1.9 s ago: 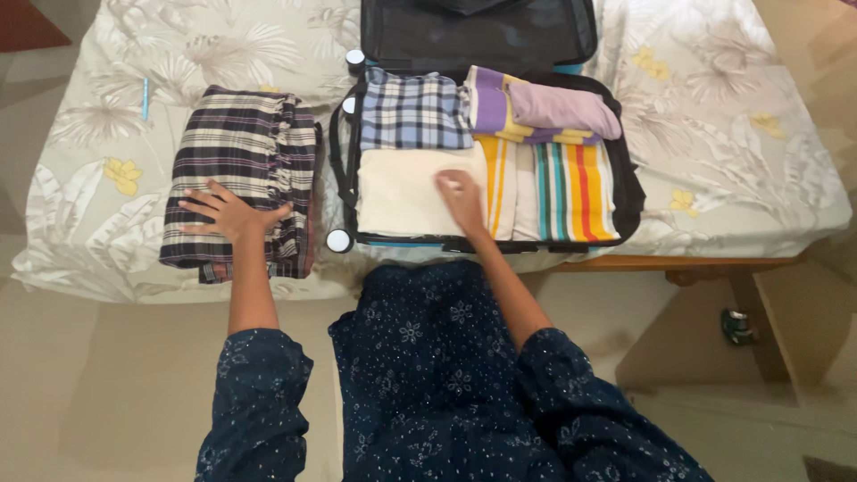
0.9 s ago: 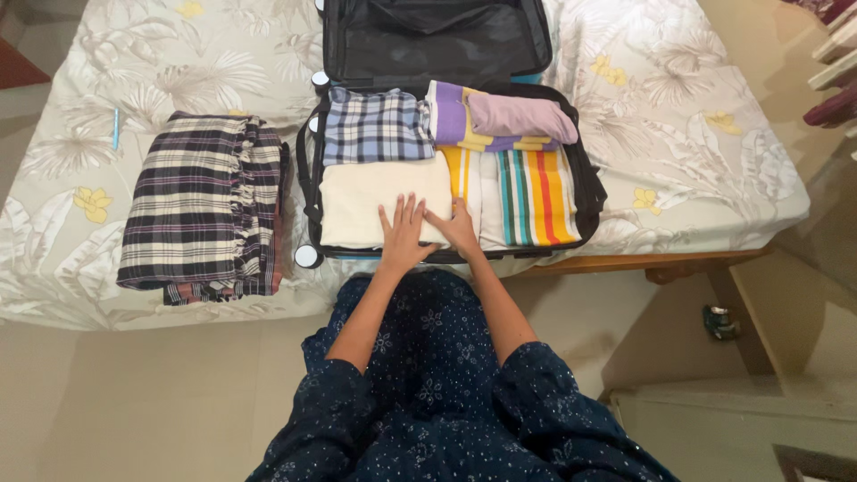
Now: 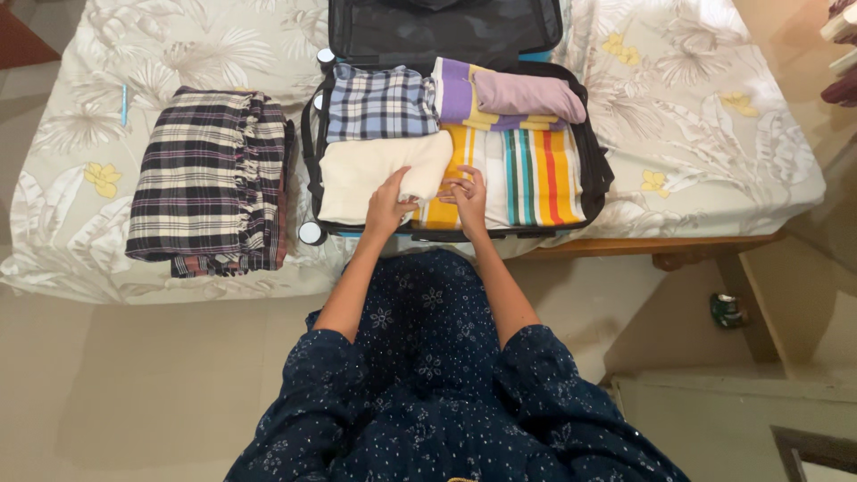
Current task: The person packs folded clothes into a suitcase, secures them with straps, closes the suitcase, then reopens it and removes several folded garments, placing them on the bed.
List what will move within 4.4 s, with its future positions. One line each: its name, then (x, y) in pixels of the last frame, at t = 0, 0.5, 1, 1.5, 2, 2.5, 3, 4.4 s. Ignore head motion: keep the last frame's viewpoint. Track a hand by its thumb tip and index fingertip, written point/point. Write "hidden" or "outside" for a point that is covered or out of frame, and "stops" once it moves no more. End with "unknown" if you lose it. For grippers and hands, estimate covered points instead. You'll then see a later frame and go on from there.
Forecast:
cream folded cloth with fringe: (384, 177) (390, 194) (393, 189) (433, 229) (422, 225) (394, 235) (368, 254) (166, 163)
left hand: (417, 206)/(408, 168) (417, 243)/(413, 202) (404, 234)/(390, 187) (460, 285)/(440, 231) (435, 294)/(396, 227) (306, 303)/(279, 296) (296, 322)/(332, 296) (186, 250)/(187, 246)
right hand: (454, 184)/(460, 167) (458, 176)/(463, 171) (423, 249)/(441, 219) (389, 296)/(417, 269) (427, 279)/(422, 264) (399, 280)/(399, 279) (398, 290)/(384, 279) (221, 175)/(231, 154)

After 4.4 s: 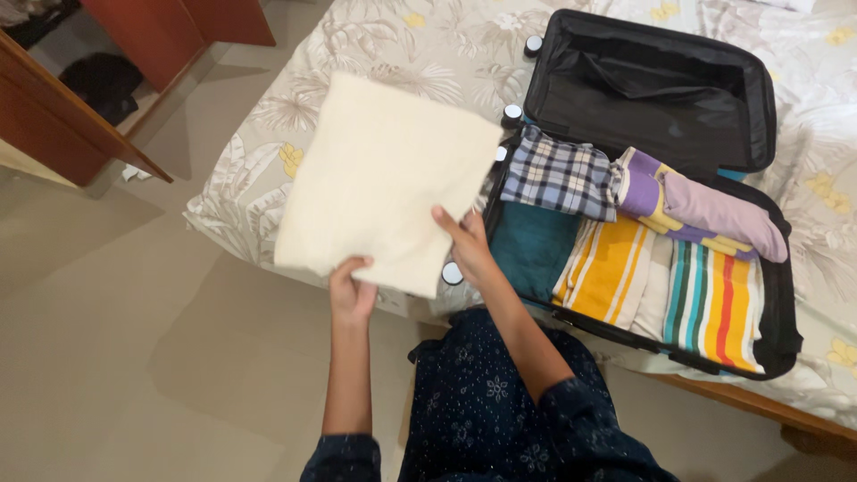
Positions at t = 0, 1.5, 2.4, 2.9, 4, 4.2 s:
left hand: (363, 259)/(365, 257) (423, 206)/(358, 151) (401, 187)/(363, 154) (420, 214)/(359, 155) (514, 264)/(488, 232) (511, 265)/(484, 235)
right hand: (438, 213)/(441, 193) (354, 134)/(363, 90) (384, 186)/(391, 153) (469, 242)/(480, 211) (524, 266)/(549, 253) (525, 266)/(548, 252)

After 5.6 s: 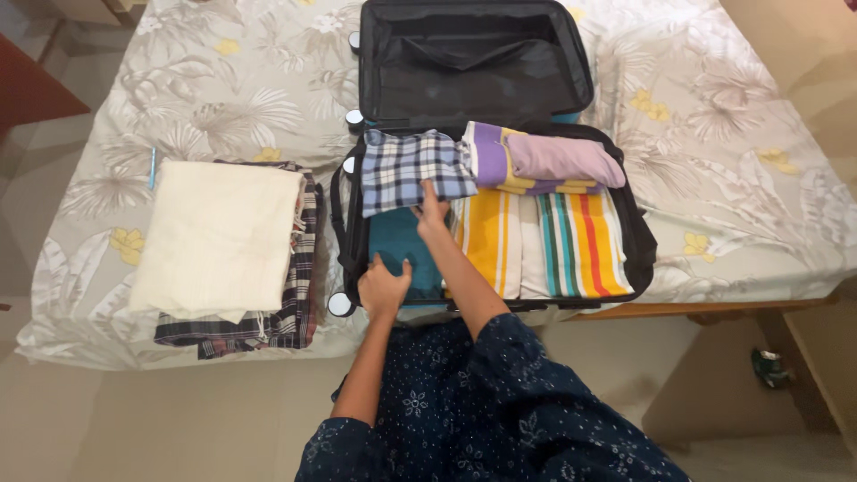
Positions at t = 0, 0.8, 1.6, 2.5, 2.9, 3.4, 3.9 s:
blue and white plaid folded garment: (416, 170) (466, 269) (442, 390) (216, 425) (322, 393) (586, 343) (718, 274)
left hand: (407, 261)/(375, 256) (404, 262)/(376, 256) (356, 401)/(383, 376) (184, 469)/(172, 446) (288, 436)/(269, 404) (541, 360)/(520, 310) (551, 325)/(534, 280)
right hand: (422, 178)/(435, 181) (510, 263)/(495, 255) (500, 368)/(484, 356) (269, 419)/(276, 357) (373, 400)/(381, 338) (642, 377)/(621, 346) (745, 300)/(752, 274)

